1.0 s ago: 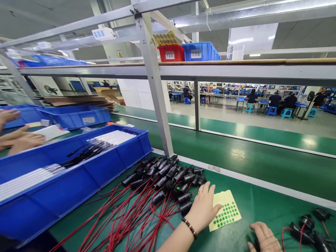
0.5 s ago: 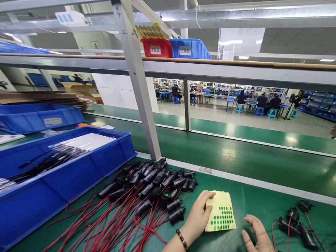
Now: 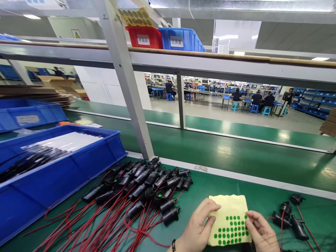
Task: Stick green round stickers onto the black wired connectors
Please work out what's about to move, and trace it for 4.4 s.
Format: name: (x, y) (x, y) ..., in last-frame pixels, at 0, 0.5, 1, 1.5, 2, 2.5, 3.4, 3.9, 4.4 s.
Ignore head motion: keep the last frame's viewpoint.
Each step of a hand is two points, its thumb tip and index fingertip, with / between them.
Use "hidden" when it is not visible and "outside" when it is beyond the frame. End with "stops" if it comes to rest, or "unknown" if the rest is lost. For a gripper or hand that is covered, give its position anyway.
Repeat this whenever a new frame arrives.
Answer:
yellow sheet of green round stickers: (229, 220) (229, 221) (215, 215) (214, 208) stops
black connector with red wire: (245, 248) (245, 248) (245, 248) (245, 248) (226, 236) (221, 231) (228, 231) stops
green round sticker: hidden hidden (247, 205) (242, 207) (241, 209) hidden hidden hidden hidden
left hand: (213, 217)/(221, 210) (212, 217)/(220, 211) (203, 208)/(211, 200) (220, 243)/(224, 209) outside/(236, 228) (234, 251)/(225, 232) outside/(232, 237) outside/(232, 239) outside/(232, 239)
right hand: (247, 220)/(246, 215) (247, 221)/(246, 219) (248, 231)/(247, 211) (242, 246)/(240, 211) (234, 242)/(240, 212) (248, 231)/(245, 222) (237, 236)/(235, 246) (237, 237)/(234, 246) (237, 237)/(236, 233)

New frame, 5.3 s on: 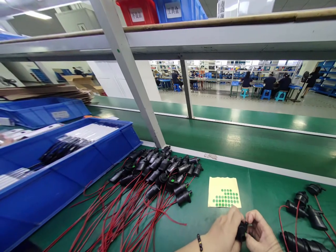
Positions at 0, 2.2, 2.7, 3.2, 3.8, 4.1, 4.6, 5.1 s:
yellow sheet of green round stickers: (224, 193) (224, 193) (224, 193) (225, 191) (230, 195) (241, 201) (237, 206) (239, 213)
black connector with red wire: (242, 231) (140, 181) (138, 183) (135, 185) stops
left hand: (234, 243)/(243, 226) (143, 187)/(147, 177) (146, 181)/(147, 165) (218, 191)/(215, 178) (221, 193)/(220, 186) (221, 191)/(221, 189) (228, 199)/(233, 200) (231, 206)/(236, 201)

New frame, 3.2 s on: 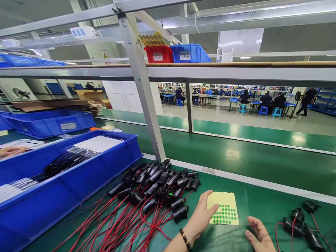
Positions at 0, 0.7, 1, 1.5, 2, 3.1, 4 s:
yellow sheet of green round stickers: (223, 208) (228, 212) (239, 218) (234, 223) (237, 232) (238, 233) (224, 215)
left hand: (216, 206)/(213, 193) (218, 207)/(218, 201) (218, 204)/(219, 203) (225, 212)/(230, 214) (228, 220)/(233, 216) (232, 224)/(237, 227) (219, 220)/(222, 208)

